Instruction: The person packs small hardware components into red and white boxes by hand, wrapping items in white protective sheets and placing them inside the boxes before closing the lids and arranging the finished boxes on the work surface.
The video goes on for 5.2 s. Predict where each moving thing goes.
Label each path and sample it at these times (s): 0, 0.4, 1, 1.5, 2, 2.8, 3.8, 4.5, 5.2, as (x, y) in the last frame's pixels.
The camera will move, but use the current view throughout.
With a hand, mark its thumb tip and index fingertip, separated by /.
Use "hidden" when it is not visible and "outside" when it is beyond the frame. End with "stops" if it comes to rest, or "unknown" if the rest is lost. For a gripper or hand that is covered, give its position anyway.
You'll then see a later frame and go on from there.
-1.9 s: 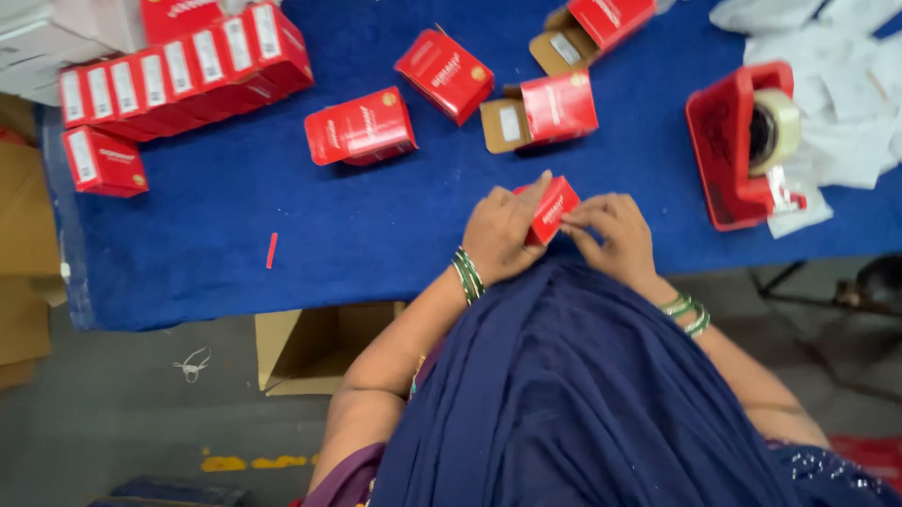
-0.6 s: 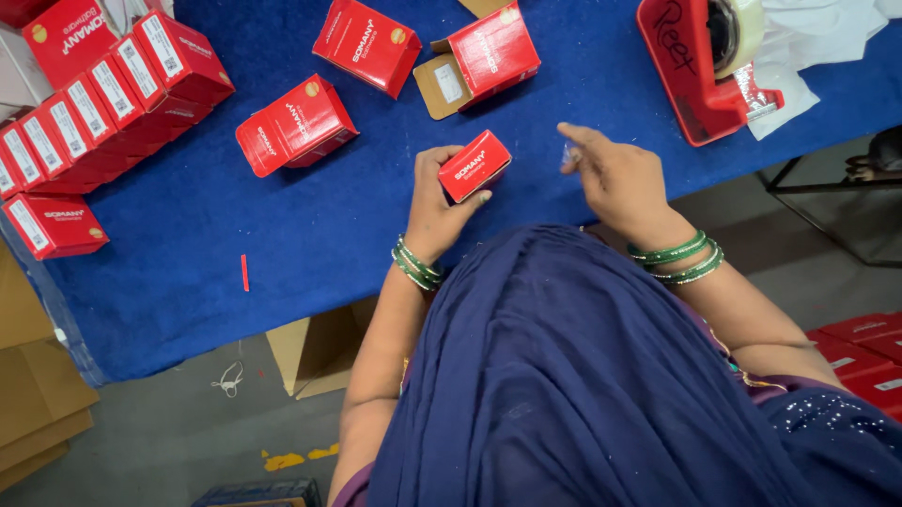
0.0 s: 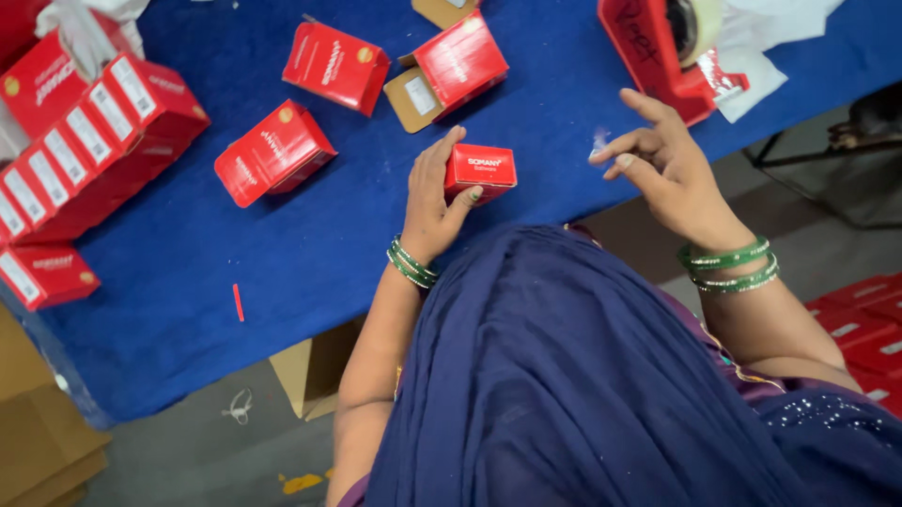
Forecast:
small red cardboard box: (481, 172) (504, 163) (505, 167) (516, 172) (531, 180) (508, 174) (352, 130) hidden hidden
flat white pouch: hidden hidden hidden hidden hidden hidden (552, 191) (568, 178) (533, 200)
piece of clear tape: (599, 145) (619, 186) (628, 186) (636, 185) (636, 185) hidden hidden hidden hidden
left hand: (482, 189)/(456, 130) (498, 181)/(475, 122) (511, 198)/(489, 116) (515, 202)/(501, 138) (521, 203)/(516, 146) (512, 187)/(474, 145) (283, 151)/(306, 112) unknown
right hand: (624, 164)/(628, 97) (616, 179)/(648, 122) (539, 183)/(537, 139) (518, 196)/(514, 133) (540, 179)/(522, 139) (542, 141)/(518, 126) (540, 147)/(534, 153) (574, 131)/(564, 131) (524, 119)/(510, 105)

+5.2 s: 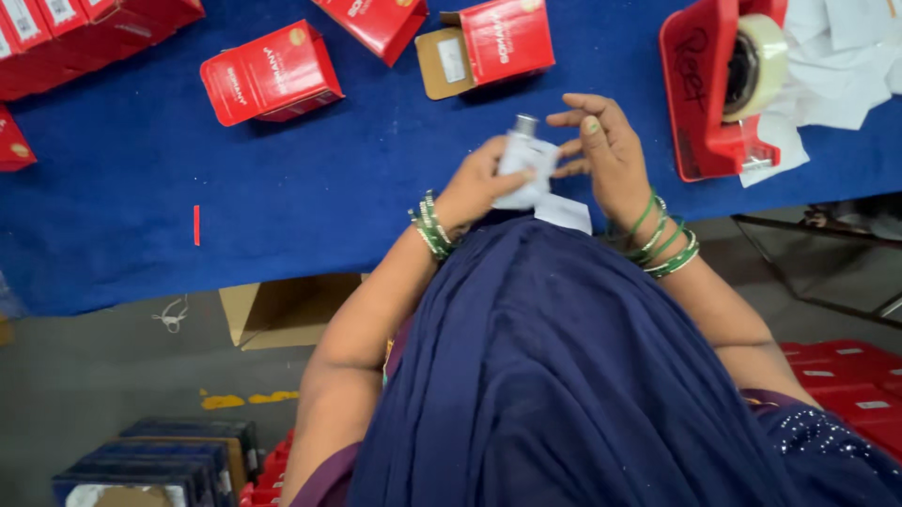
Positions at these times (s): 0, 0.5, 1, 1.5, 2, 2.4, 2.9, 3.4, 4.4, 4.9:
small red cardboard box: (498, 42) (498, 42) (498, 42) (498, 42) (505, 55) (487, 98) (520, 125) (560, 159) (501, 96) (527, 105)
flat white pouch: (562, 214) (561, 208) (579, 183) (544, 164) (582, 160) (563, 154) (594, 120) (599, 117) (542, 131) (565, 131)
metal fitting in white wrap: (526, 162) (486, 158) (489, 153) (527, 171) (582, 160) (563, 154) (594, 120) (599, 117) hidden hidden
left hand: (531, 174)/(533, 146) (491, 162)/(481, 141) (479, 140)/(486, 126) (528, 177)/(540, 130) (494, 105)/(459, 49) (458, 114)/(441, 69) (593, 173)/(603, 158) (568, 153)/(570, 134) (513, 160)/(507, 109) (536, 158)/(523, 112)
right hand: (579, 125)/(566, 105) (582, 226)/(571, 207) (594, 174)/(584, 149) (536, 175)/(560, 126) (582, 166)/(597, 149) (567, 152)/(576, 138) (603, 126)/(610, 95) (595, 147)/(611, 123) (549, 152)/(543, 120) (572, 158)/(561, 139)

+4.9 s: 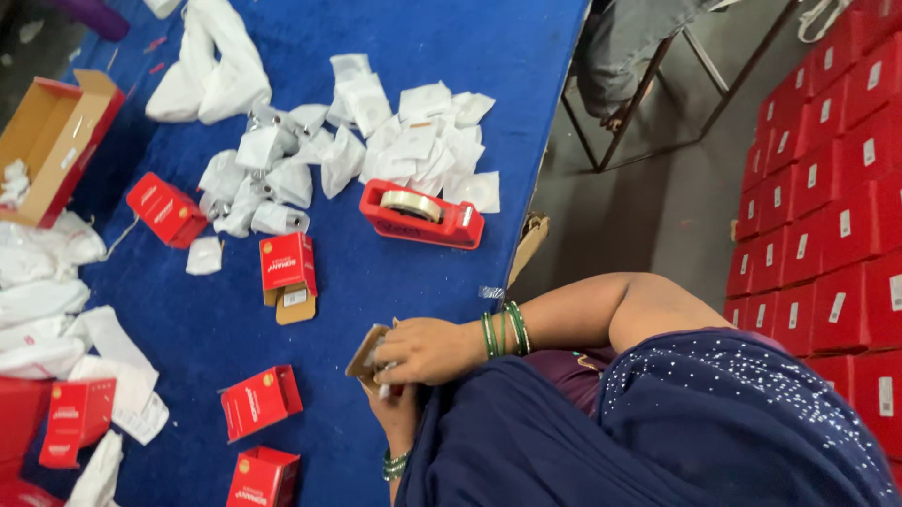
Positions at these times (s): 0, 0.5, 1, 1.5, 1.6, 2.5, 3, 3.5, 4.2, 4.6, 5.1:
small red cardboard box: (375, 358) (378, 359) (392, 359) (395, 362) (397, 362) (396, 361) (411, 361) (396, 349) (396, 342) stops
metal fitting in white wrap: hidden (380, 366) (393, 363) (397, 366) (399, 366) hidden hidden hidden hidden hidden hidden
left hand: (414, 370)/(380, 359) (414, 369)/(367, 354) (362, 389)/(374, 353) (383, 382)/(381, 359) (388, 378)/(383, 360) (401, 373)/(386, 365) (416, 383)/(401, 375) (411, 368)/(399, 365) (410, 357)/(396, 351) (413, 353)/(401, 349) (416, 351)/(403, 347)
right hand: (404, 380)/(386, 383) (405, 397)/(388, 372) (399, 333)/(381, 335) (400, 349)/(381, 350) (404, 345)/(379, 351) (411, 366)/(394, 357) (437, 360)/(419, 359) (432, 324)/(410, 326) (459, 200)/(457, 189) (455, 199)/(463, 206) (462, 194)/(462, 204)

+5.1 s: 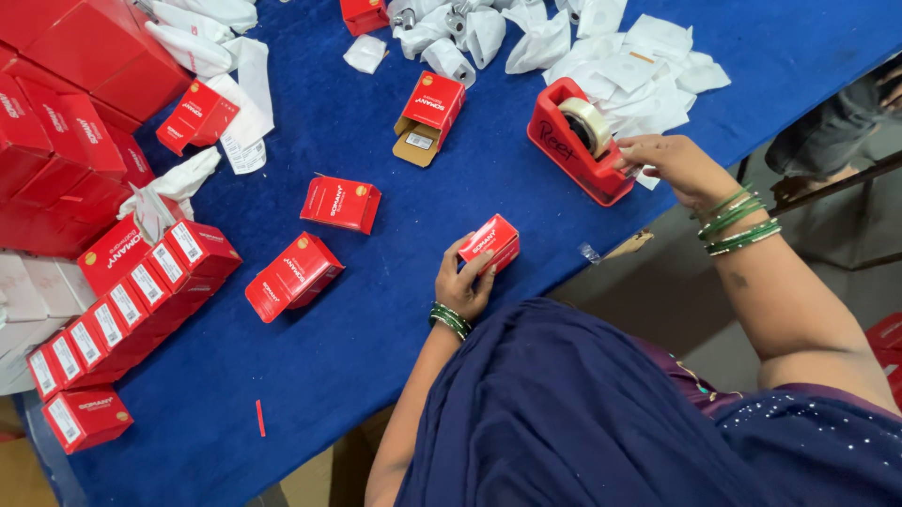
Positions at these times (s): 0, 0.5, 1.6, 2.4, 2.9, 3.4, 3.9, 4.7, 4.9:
strip of clear tape: hidden (630, 168) (628, 171) (629, 167) (629, 167) (619, 206) (511, 277) (486, 280) (487, 267)
left hand: (494, 264)/(489, 252) (493, 264)/(487, 252) (493, 263)/(487, 250) (492, 262)/(487, 247) (493, 262)/(488, 249) (499, 267)/(490, 246) (517, 285)/(510, 264) (482, 276)/(479, 271) (481, 261)/(477, 256)
right hand: (631, 152)/(621, 162) (644, 158)/(638, 169) (641, 181)/(635, 194) (638, 176)/(637, 171) (642, 175)/(641, 174) (627, 204)/(627, 204) (519, 287)/(519, 282) (492, 283)/(492, 222) (492, 270)/(499, 209)

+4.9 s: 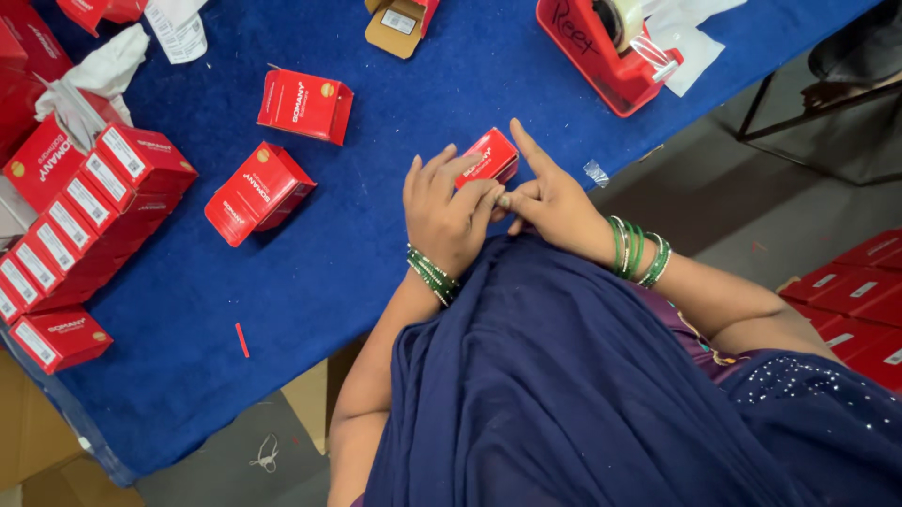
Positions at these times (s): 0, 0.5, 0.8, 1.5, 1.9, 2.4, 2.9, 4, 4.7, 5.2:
small red cardboard box: (485, 159) (491, 148) (482, 167) (476, 144) (456, 124) (458, 128) (429, 133) (326, 250) (95, 316) (82, 312)
strip of clear tape: (500, 197) (489, 167) hidden hidden hidden hidden hidden hidden hidden hidden
left hand: (495, 190)/(490, 184) (480, 161)/(473, 150) (473, 166)/(446, 136) (484, 178)/(451, 137) (476, 178)/(415, 137) (473, 159)/(449, 125) (439, 170)/(395, 131) (338, 269)/(302, 260) (129, 318)/(66, 361) (105, 300)/(37, 353)
right hand: (505, 200)/(518, 124) (492, 172)/(488, 123) (491, 190)/(492, 135) (515, 155)/(513, 167) (516, 143)/(508, 148) (524, 140)/(514, 144) (526, 144)/(517, 146) (527, 151)/(519, 147) (543, 149)/(539, 144) (546, 144)/(544, 139)

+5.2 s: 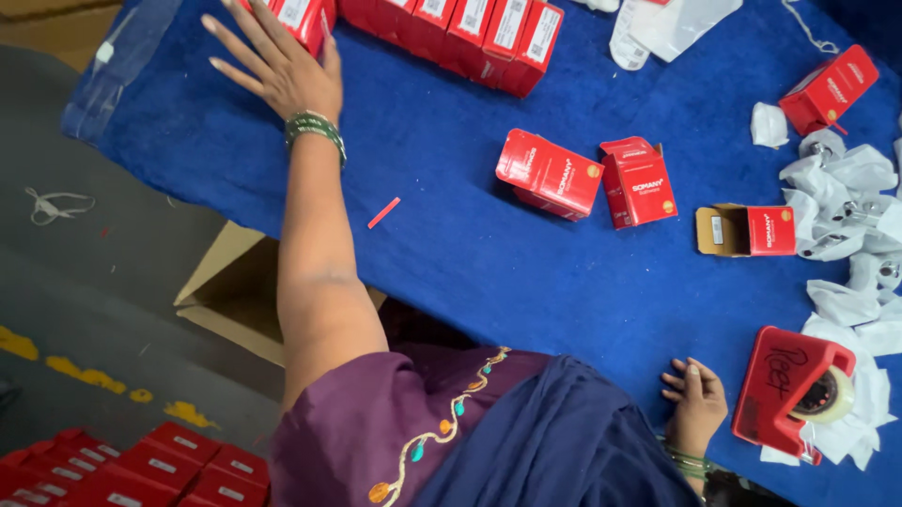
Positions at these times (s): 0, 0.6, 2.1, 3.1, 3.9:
small red cardboard box: (299, 17) (275, 5) stops
small red cardboard box: (550, 175) (571, 194) (713, 344) (647, 298) (643, 292)
left hand: (331, 39)/outside (529, 211)/(556, 163) (688, 379)/(715, 306) (617, 321)/(640, 277) (625, 323)/(637, 270)
right hand: (694, 367)/(689, 360) (680, 358)/(674, 349) (701, 371)/(734, 326) (640, 360)/(676, 332) (698, 428)/(709, 419)

